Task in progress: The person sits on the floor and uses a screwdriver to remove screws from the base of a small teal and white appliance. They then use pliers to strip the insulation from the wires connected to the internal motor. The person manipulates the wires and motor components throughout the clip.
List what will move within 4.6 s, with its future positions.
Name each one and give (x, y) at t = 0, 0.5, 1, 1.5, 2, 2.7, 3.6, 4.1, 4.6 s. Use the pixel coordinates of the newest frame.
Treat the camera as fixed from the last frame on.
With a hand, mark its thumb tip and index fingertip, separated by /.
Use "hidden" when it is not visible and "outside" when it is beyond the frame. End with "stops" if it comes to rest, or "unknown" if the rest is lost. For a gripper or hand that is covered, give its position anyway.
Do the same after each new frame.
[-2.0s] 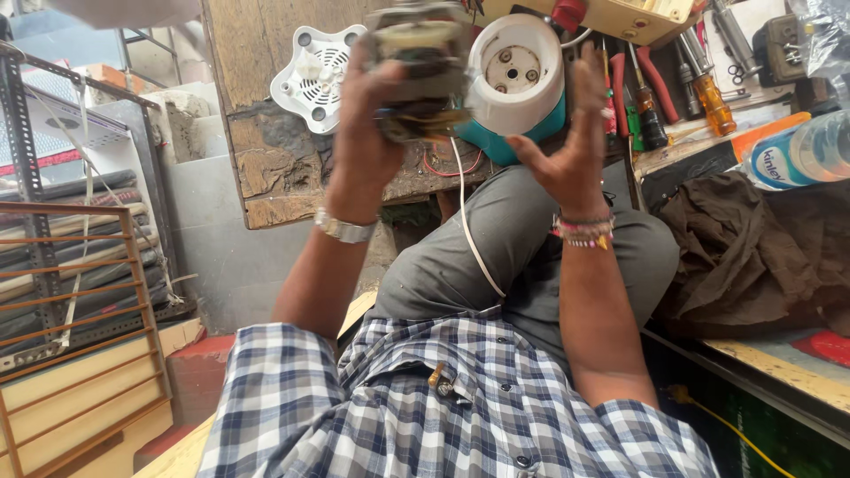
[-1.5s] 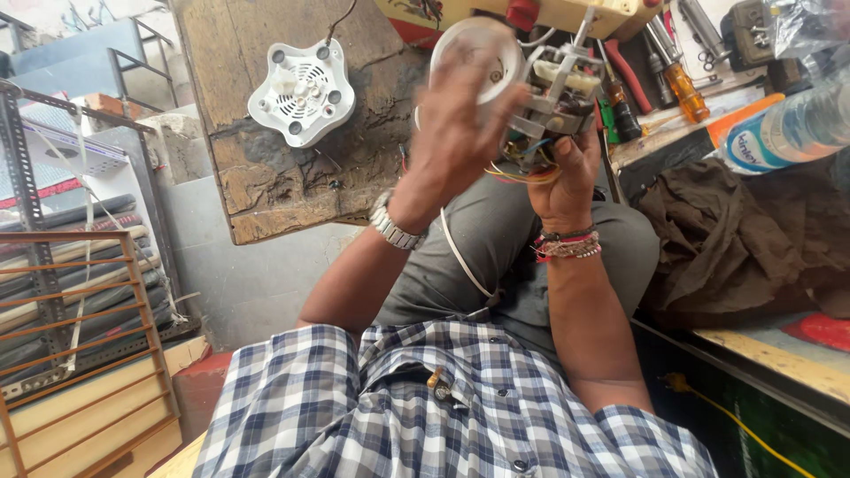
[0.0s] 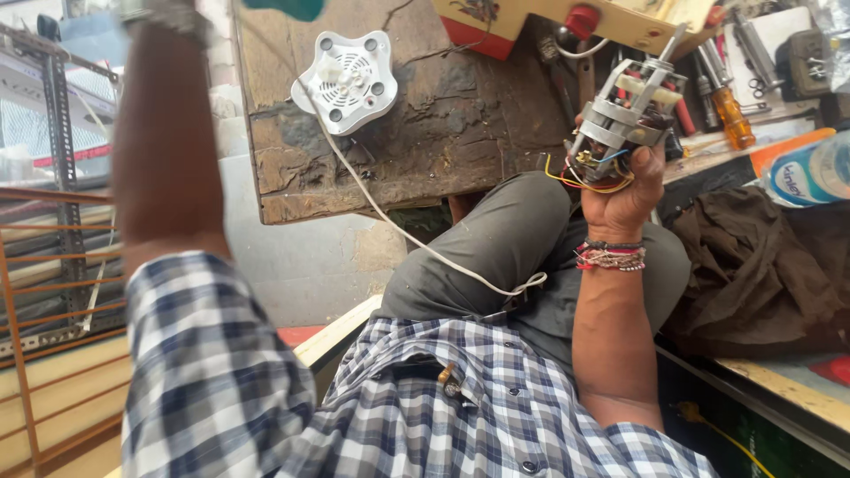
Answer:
metal electric motor with wires: (624, 119) (608, 124) (594, 126) (594, 124) (522, 116) (516, 116) (503, 99) (506, 103) (504, 105)
right hand: (644, 151)/(633, 92) (624, 159)/(627, 89) (609, 153)/(613, 102) (609, 151)/(613, 101) (518, 143)/(545, 89) (504, 137)/(542, 86) (529, 128)/(544, 85) stops

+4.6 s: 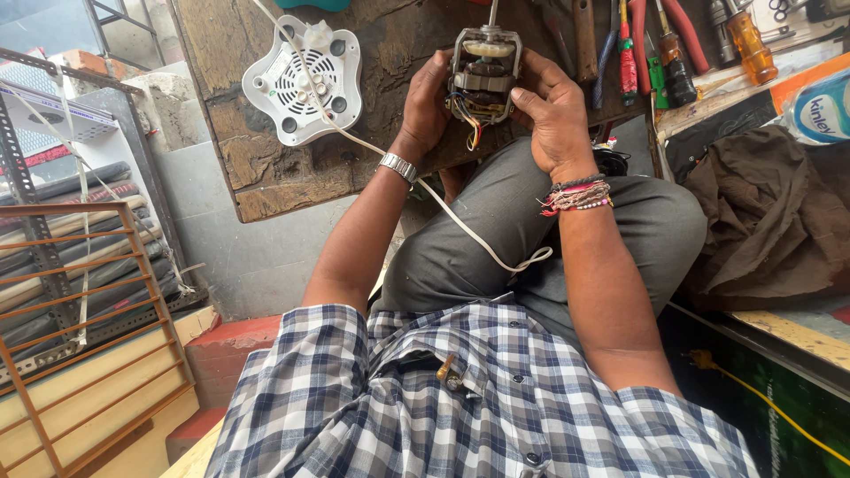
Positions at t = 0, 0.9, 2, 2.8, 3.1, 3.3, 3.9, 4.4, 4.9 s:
metal electric motor with wires: (483, 74) (487, 77) (444, 69) (459, 83) (465, 88) (473, 93) (479, 79) stops
left hand: (439, 58)/(467, 51) (463, 79)/(466, 49) (401, 67)/(443, 56) (443, 75)/(450, 78) (454, 115)/(428, 110) (468, 145)/(414, 79) (481, 118)/(448, 47) (482, 123)/(450, 50) (483, 125)/(451, 54)
right hand: (514, 91)/(519, 52) (514, 89)/(525, 52) (517, 79)/(520, 60) (534, 73)/(543, 67) (558, 49)/(567, 40) (563, 42)/(565, 34) (491, 101)/(501, 84) (497, 79)/(510, 80) (506, 83)/(512, 75)

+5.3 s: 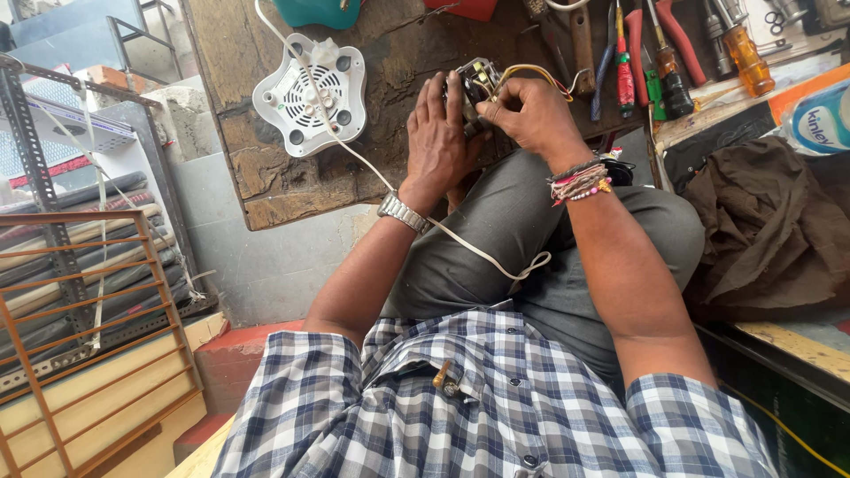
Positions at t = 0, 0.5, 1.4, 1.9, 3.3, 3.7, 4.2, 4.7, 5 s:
metal electric motor with wires: (477, 92) (474, 93) (485, 106) (477, 105) (481, 88) (481, 92) (475, 92) (456, 82) (445, 93)
red-handled pliers: (653, 28) (653, 28) (653, 28) (653, 28) (653, 28) (653, 28) (659, 35) (676, 77) (567, 115)
left hand: (488, 135)/(450, 73) (485, 127)/(447, 75) (460, 140)/(480, 64) (460, 153)/(489, 71) (482, 107)/(461, 107) (491, 116)/(463, 118) (488, 113)/(473, 113) (440, 88)/(437, 92) (423, 91)/(424, 97)
right hand: (481, 109)/(503, 113) (498, 83)/(499, 97) (698, 60)/(708, 42) (677, 58)/(691, 43) (688, 57)/(696, 38) (680, 48)/(684, 36) (663, 46)/(683, 41) (676, 112)/(663, 107) (591, 174)/(580, 157)

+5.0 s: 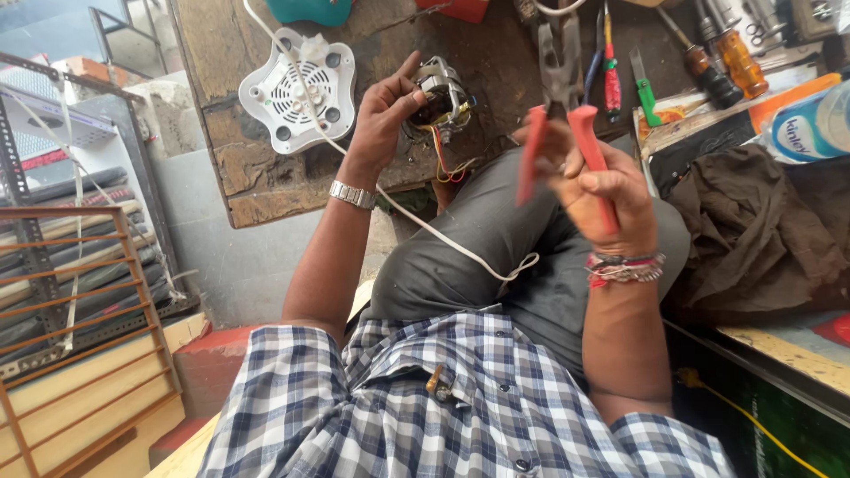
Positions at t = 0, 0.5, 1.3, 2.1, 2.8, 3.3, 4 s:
metal electric motor with wires: (440, 97) (436, 104) (444, 107) (446, 106) (451, 116) (452, 112) (449, 101)
red-handled pliers: (562, 119) (439, 167) (437, 151) (440, 151) (548, 116) stops
left hand: (418, 94)/(418, 100) (416, 99)/(416, 101) (427, 112)/(418, 97) (406, 102)/(406, 109) (427, 114)/(413, 97) (471, 163)/(442, 93) (423, 85)/(410, 93)
right hand: (582, 179)/(571, 162) (461, 220)/(448, 197) (454, 184)/(447, 170) (475, 153)/(449, 182) (538, 133)/(517, 120) (541, 129)/(531, 121) (535, 133)/(527, 126)

